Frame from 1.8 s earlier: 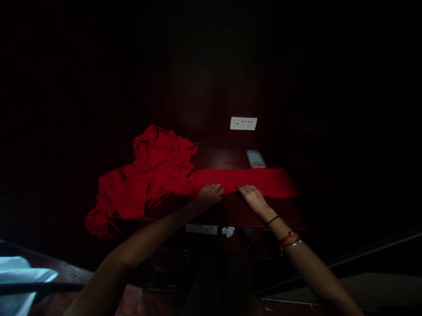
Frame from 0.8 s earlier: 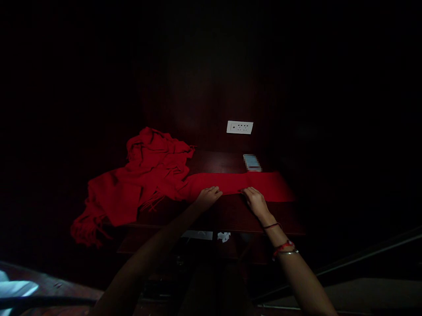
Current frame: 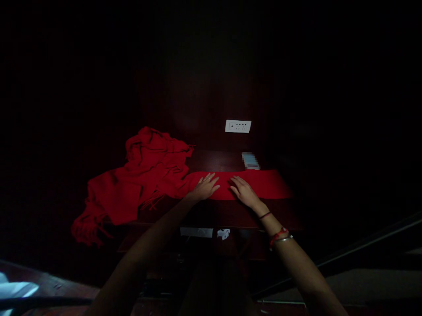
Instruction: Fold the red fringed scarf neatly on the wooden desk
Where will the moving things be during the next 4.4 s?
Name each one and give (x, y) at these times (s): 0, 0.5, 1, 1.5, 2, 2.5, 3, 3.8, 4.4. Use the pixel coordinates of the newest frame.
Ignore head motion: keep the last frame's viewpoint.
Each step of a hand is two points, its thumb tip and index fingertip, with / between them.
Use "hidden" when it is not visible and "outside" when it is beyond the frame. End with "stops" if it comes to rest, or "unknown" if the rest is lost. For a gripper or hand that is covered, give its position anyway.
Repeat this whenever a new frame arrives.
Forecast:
red fringed scarf: (190, 184) (186, 184) (185, 185) (184, 185) (186, 185) (187, 182) (183, 178) (180, 175) (174, 173)
left hand: (217, 188)/(217, 180) (212, 190)/(211, 181) (208, 187)/(207, 182) (206, 186)/(207, 182) (186, 172)/(185, 167) (179, 172)/(179, 171) (158, 162)/(158, 161) (152, 165)/(151, 165) (166, 143)/(164, 146)
right hand: (232, 188)/(230, 180) (227, 192)/(230, 183) (226, 189)/(229, 182) (219, 187)/(223, 179) (221, 190)/(225, 181) (210, 187)/(213, 178) (213, 187)/(215, 179) (208, 161)/(212, 162) (184, 161)/(185, 161)

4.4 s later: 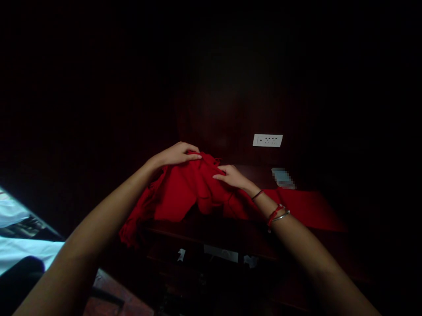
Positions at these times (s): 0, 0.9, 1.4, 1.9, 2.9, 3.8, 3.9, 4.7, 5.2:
red fringed scarf: (204, 188) (204, 194) (216, 199) (217, 198) (215, 195) (216, 195) (215, 207) (216, 201) (217, 196)
left hand: (199, 160)/(197, 161) (167, 133)/(165, 132) (215, 186)/(217, 182) (224, 184)/(224, 177) (231, 209)/(229, 210) (226, 214)/(227, 212) (229, 203)/(229, 198) (214, 193)/(214, 194) (222, 181)/(228, 182)
right hand: (214, 176)/(214, 176) (242, 184)/(241, 175) (257, 207)/(258, 198) (257, 206)/(258, 198) (249, 216)/(248, 215) (253, 218)/(248, 216) (251, 217)/(247, 215) (247, 219)/(243, 219) (273, 210)/(268, 203)

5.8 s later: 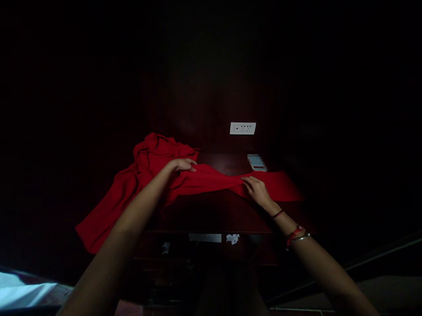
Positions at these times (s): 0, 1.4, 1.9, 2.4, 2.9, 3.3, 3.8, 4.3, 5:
red fringed scarf: (198, 180) (195, 187) (194, 186) (192, 186) (195, 186) (203, 182) (202, 184) (202, 187) (200, 188)
left hand: (194, 172)/(198, 168) (226, 189)/(223, 185) (213, 188)/(216, 186) (216, 203)/(213, 193) (219, 192)/(220, 190) (198, 187)/(203, 186) (193, 192)/(199, 191) (193, 192)/(194, 194) (186, 202)/(191, 201)
right hand: (244, 183)/(240, 180) (236, 185)/(233, 186) (236, 186)/(235, 188) (233, 187)/(232, 189) (235, 186)/(233, 186) (236, 185)/(233, 184) (237, 187)/(235, 188) (236, 190)/(231, 187) (231, 195)/(231, 197)

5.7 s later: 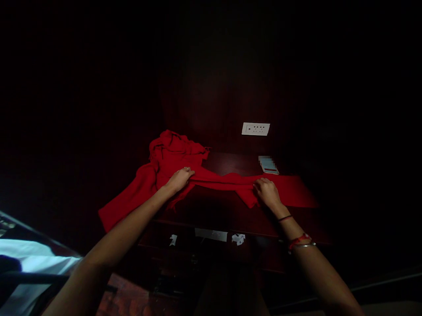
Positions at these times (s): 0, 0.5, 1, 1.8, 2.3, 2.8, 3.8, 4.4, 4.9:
left hand: (186, 176)/(193, 177) (187, 182)/(188, 184) (179, 182)/(186, 176) (185, 171)/(188, 170) (183, 174)/(187, 175) (182, 177)/(189, 177) (190, 177)/(193, 177) (187, 180)/(191, 178) (186, 183)/(193, 180)
right hand: (254, 184)/(253, 184) (236, 190)/(233, 191) (249, 182)/(244, 180) (254, 180)/(251, 180) (243, 189)/(237, 184) (242, 188)/(238, 186) (223, 194)/(218, 189) (230, 187)/(227, 187) (232, 187)/(227, 186)

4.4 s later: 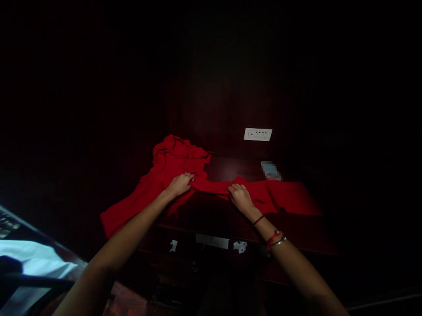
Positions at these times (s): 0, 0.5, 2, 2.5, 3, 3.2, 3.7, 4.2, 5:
red fringed scarf: (211, 187) (211, 187) (211, 182) (208, 184) (207, 189) (207, 185) (205, 190) (201, 187) (206, 184)
left hand: (189, 184)/(193, 183) (188, 187)/(195, 184) (185, 184)/(189, 180) (192, 188)/(193, 181) (193, 202)/(191, 196) (184, 194)/(185, 194) (163, 185)/(162, 187) (219, 199)/(217, 185) (192, 190)/(195, 189)
right hand: (232, 193)/(228, 192) (233, 193)/(229, 191) (236, 185)/(232, 183) (226, 183)/(224, 181) (235, 187)/(230, 185) (236, 186)/(232, 186) (242, 187)/(239, 186) (237, 183)/(235, 181) (234, 183)/(231, 183)

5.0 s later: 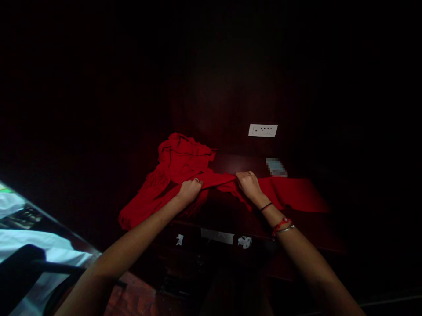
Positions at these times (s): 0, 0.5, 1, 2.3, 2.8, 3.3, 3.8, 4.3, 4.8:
left hand: (196, 186)/(200, 185) (171, 165)/(175, 163) (176, 188)/(186, 186) (197, 181)/(203, 171) (198, 181)/(204, 172) (190, 180)/(197, 171) (200, 187)/(210, 186) (199, 188)/(205, 186) (202, 190)/(203, 189)
right hand: (238, 179)/(235, 179) (263, 175)/(262, 175) (251, 186)/(245, 178) (228, 182)/(223, 174) (229, 183)/(226, 180) (231, 177)/(227, 175) (227, 190)/(224, 184) (232, 185)/(229, 186) (232, 187)/(229, 187)

